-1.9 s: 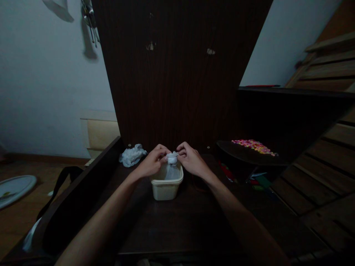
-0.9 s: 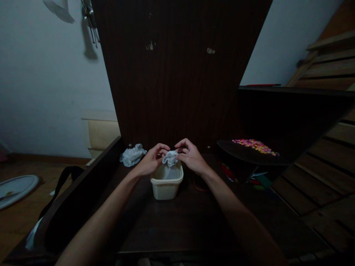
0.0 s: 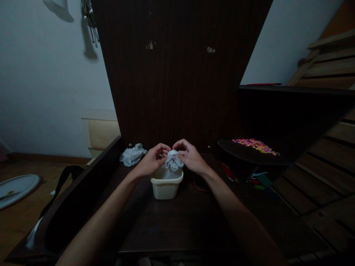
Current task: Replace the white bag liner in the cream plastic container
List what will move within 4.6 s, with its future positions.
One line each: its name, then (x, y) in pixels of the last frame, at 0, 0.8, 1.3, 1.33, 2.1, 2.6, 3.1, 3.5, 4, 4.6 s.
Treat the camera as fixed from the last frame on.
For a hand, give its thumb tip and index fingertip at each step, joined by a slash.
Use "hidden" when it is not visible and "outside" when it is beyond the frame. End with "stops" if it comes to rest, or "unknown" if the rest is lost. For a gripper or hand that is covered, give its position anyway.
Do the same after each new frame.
left hand: (172, 160)/(171, 152) (171, 157)/(168, 148) (167, 154)/(171, 154) (167, 155)/(170, 155) (175, 163)/(177, 162) (176, 158)/(179, 156) (176, 167)/(176, 169) (176, 163)/(177, 164) (176, 166)/(175, 166) (173, 148)/(169, 157)
right hand: (173, 157)/(175, 148) (173, 154)/(172, 154) (173, 159)/(170, 157) (174, 158)/(171, 157) (179, 151)/(175, 152) (174, 155)/(174, 150) (181, 150)/(178, 150) (182, 149)/(177, 146) (182, 143)/(178, 139) (169, 160)/(171, 162)

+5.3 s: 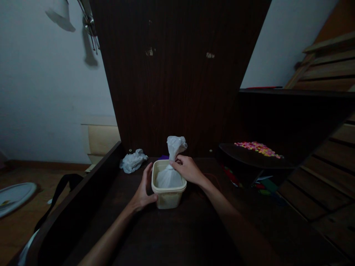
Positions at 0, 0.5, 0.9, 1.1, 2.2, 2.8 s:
white plastic bag liner: (171, 168) (168, 163) (182, 138) (193, 131) (192, 161) (193, 159)
left hand: (157, 197)/(153, 162) (171, 206)/(159, 168) stops
right hand: (170, 163)/(173, 168) (170, 153)/(177, 160) (189, 119)/(192, 123) (197, 116)/(199, 121) (186, 160)/(192, 149) (188, 161)/(192, 154)

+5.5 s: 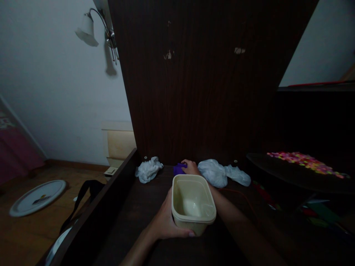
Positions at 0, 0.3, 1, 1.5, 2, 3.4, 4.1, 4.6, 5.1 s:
cream plastic container: (192, 205) (193, 205) (193, 204) (193, 204) (194, 205) (193, 206) (205, 228) (199, 218) (191, 205)
purple cloth: (180, 168) (180, 169) (180, 169) (180, 170) (179, 169) (182, 165) (179, 170) (186, 159) (204, 162)
left hand: (193, 239)/(179, 183) (192, 240)/(179, 184) (192, 240)/(179, 184) (192, 239)/(179, 184) (193, 240)/(179, 184) (192, 242)/(179, 184) outside/(192, 197) (195, 264)/(187, 193) (191, 237)/(177, 185)

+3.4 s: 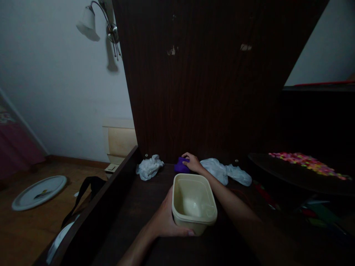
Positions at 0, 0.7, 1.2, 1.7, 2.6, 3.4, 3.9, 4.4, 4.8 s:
cream plastic container: (194, 204) (206, 226) (200, 217) (192, 203) (185, 188) (193, 195) (193, 196) stops
purple cloth: (184, 163) (180, 169) (188, 158) (203, 159) (199, 191) (184, 194) (182, 195) (180, 196) (177, 198)
left hand: (193, 239)/(180, 182) outside/(193, 196) (196, 261)/(188, 191) (192, 234)/(178, 183) (188, 204)/(178, 175) (185, 205)/(178, 178) unknown
right hand: (183, 163)/(181, 158) (181, 175)/(180, 174) (187, 151)/(187, 151) (203, 152)/(202, 153) (199, 183)/(200, 184) (181, 193)/(183, 191) unknown

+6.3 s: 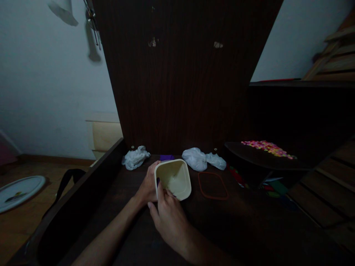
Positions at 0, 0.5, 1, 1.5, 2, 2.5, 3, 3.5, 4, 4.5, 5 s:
purple cloth: (159, 183) (168, 189) (171, 192) (174, 192) (180, 188) (183, 183) (182, 181) (181, 174) (180, 170) (178, 166) (173, 166)
left hand: (165, 186)/(160, 164) (167, 192)/(162, 165) (167, 194)/(163, 165) stops
right hand: (151, 204)/(154, 185) (158, 207)/(157, 192) (168, 206)/(162, 195) (173, 202)/(169, 192) (172, 215)/(176, 191) (174, 218)/(181, 187) (176, 196)/(180, 183) (182, 180)/(179, 178) (181, 171)/(183, 173) (186, 158)/(183, 158) (180, 153)/(176, 155)

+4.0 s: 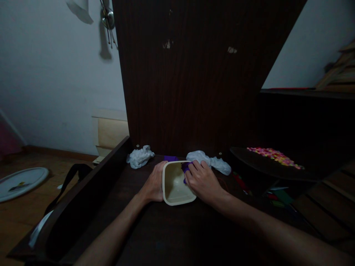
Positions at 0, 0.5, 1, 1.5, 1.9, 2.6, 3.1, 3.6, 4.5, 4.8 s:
purple cloth: (186, 172) (184, 168) (180, 168) (174, 168) (176, 168) (174, 168) (173, 180) (173, 188) (172, 205) (176, 197)
right hand: (188, 173)/(189, 175) (193, 160)/(189, 161) (187, 156)/(183, 156) (181, 158)/(179, 161) (188, 164)/(182, 165) (184, 166)/(180, 164) (178, 166)/(179, 170) unknown

